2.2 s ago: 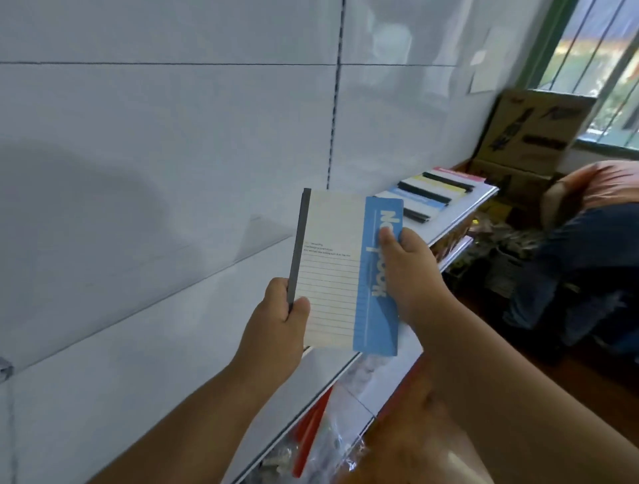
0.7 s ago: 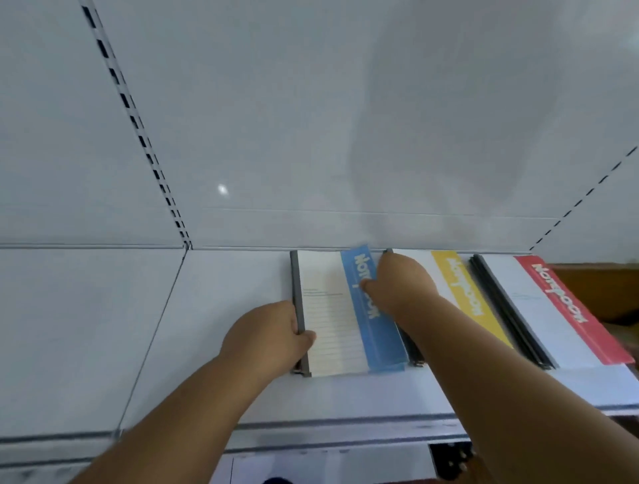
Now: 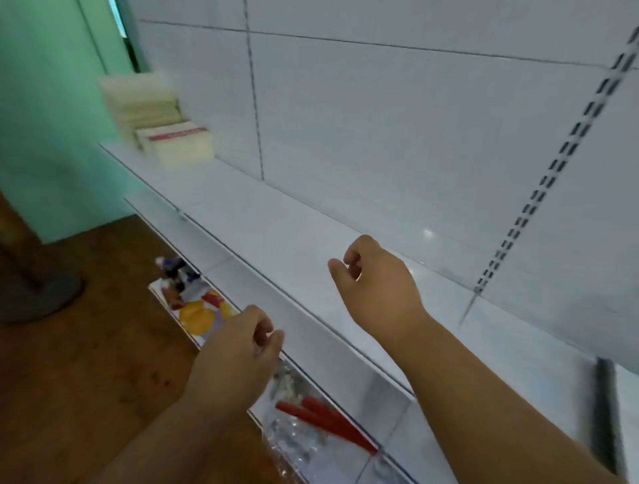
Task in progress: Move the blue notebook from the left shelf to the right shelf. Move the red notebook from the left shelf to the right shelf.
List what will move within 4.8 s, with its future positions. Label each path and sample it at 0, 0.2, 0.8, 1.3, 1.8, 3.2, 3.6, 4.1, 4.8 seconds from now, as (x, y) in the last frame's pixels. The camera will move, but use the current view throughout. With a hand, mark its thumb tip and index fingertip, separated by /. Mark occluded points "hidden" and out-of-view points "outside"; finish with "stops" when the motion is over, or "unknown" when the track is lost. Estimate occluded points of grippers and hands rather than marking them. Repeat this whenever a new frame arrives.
red-striped white notebooks: (174, 132) (174, 132) (174, 132) (174, 132) (172, 132) (136, 138) (166, 175) (300, 299) outside
left hand: (283, 328)/(269, 340) (145, 299)/(137, 310) (68, 187)/(66, 192) (86, 146)/(84, 153) (106, 137)/(101, 142) (109, 127)/(116, 128) (146, 155)/(150, 163) (285, 249)/(300, 273) outside
right hand: (335, 257)/(347, 263) (202, 212)/(213, 221) (107, 118)/(119, 134) (131, 113)/(139, 128) (157, 135)/(161, 138) (125, 103)/(131, 114) (160, 138)/(164, 153) (329, 278)/(329, 289) outside

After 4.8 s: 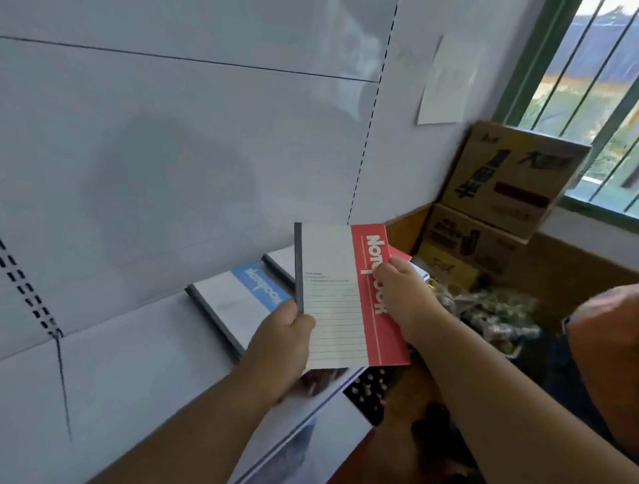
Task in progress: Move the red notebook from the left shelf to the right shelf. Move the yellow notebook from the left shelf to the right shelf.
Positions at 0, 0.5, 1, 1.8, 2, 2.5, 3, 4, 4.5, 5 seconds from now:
red-striped white notebooks: (347, 295) (380, 245) (366, 254) hidden hidden hidden hidden hidden hidden hidden
left hand: (308, 311)/(319, 320) (369, 250)/(364, 252) (366, 257)/(351, 252) outside unknown
right hand: (376, 269)/(365, 275) (385, 227)/(387, 234) (366, 235)/(374, 230) outside unknown

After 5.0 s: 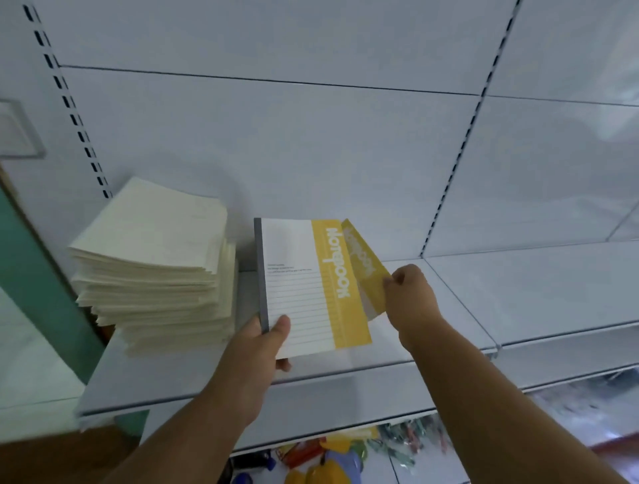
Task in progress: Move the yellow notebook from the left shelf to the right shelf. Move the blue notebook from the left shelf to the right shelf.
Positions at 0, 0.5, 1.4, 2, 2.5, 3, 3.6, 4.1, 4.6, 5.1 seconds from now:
yellow-striped white notebooks: (313, 285) (493, 319) outside outside outside outside hidden hidden hidden hidden
left hand: (285, 317)/(292, 313) (454, 327)/(458, 315) outside outside outside outside outside outside outside (379, 296)/(372, 302)
right hand: (390, 278)/(389, 283) (534, 293)/(516, 300) outside outside outside outside outside outside (496, 315)/(505, 335) (354, 265)/(363, 287)

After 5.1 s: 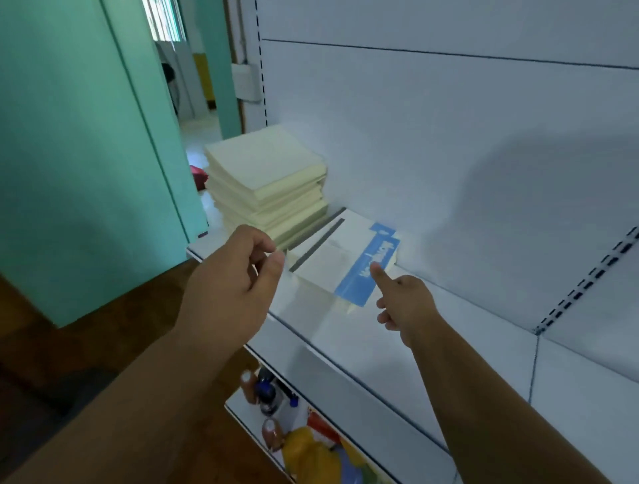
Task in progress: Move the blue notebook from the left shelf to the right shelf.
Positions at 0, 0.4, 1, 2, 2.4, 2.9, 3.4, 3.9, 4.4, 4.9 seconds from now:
blue-striped white notebooks: (346, 258) (355, 210) (299, 202) (315, 263) outside hidden hidden hidden hidden hidden
left hand: (281, 255)/(275, 257) (273, 188)/(274, 184) (256, 194)/(263, 192) (298, 253)/(312, 251) outside unknown
right hand: (375, 260)/(381, 291) (382, 237)/(374, 250) (358, 277)/(355, 292) (396, 256)/(381, 275) outside unknown

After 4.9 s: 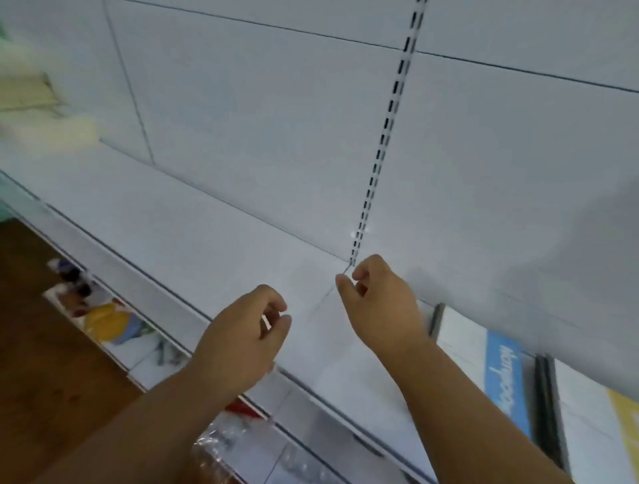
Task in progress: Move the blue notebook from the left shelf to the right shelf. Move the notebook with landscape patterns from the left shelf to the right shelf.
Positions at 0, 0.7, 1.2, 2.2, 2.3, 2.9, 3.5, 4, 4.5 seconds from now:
landscape notebooks with red-roofed houses: (50, 130) (50, 130) (50, 130) (44, 120) (44, 119) outside outside outside (84, 206)
left hand: (289, 315)/(285, 313) outside outside outside outside outside outside outside (101, 192)/(105, 201)
right hand: (341, 273)/(355, 275) (37, 184)/(50, 195) outside (37, 119)/(50, 130) (42, 120)/(48, 128) (28, 121)/(37, 125) outside outside (115, 205)/(118, 217)

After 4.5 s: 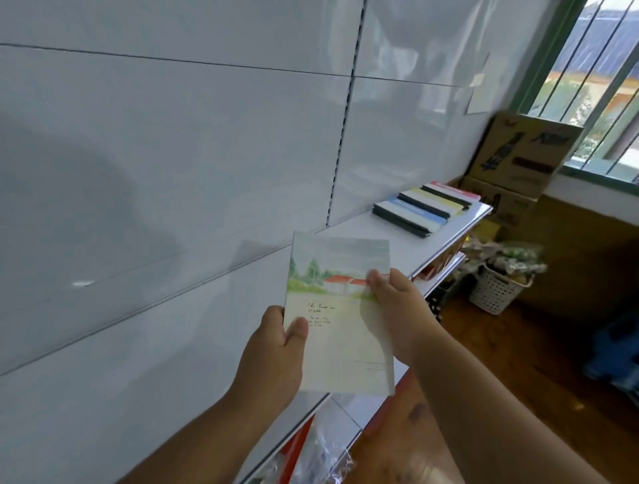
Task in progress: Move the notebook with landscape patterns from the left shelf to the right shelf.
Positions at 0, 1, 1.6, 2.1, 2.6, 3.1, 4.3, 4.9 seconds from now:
landscape notebooks with red-roofed houses: (339, 313) (379, 240) (383, 238) (376, 241) stops
left hand: (297, 313)/(298, 320) (371, 243)/(368, 248) (376, 243)/(367, 247) (364, 361)/(377, 368) unknown
right hand: (367, 270)/(360, 285) (380, 225)/(380, 228) (378, 221)/(378, 214) (329, 295)/(323, 296) outside unknown

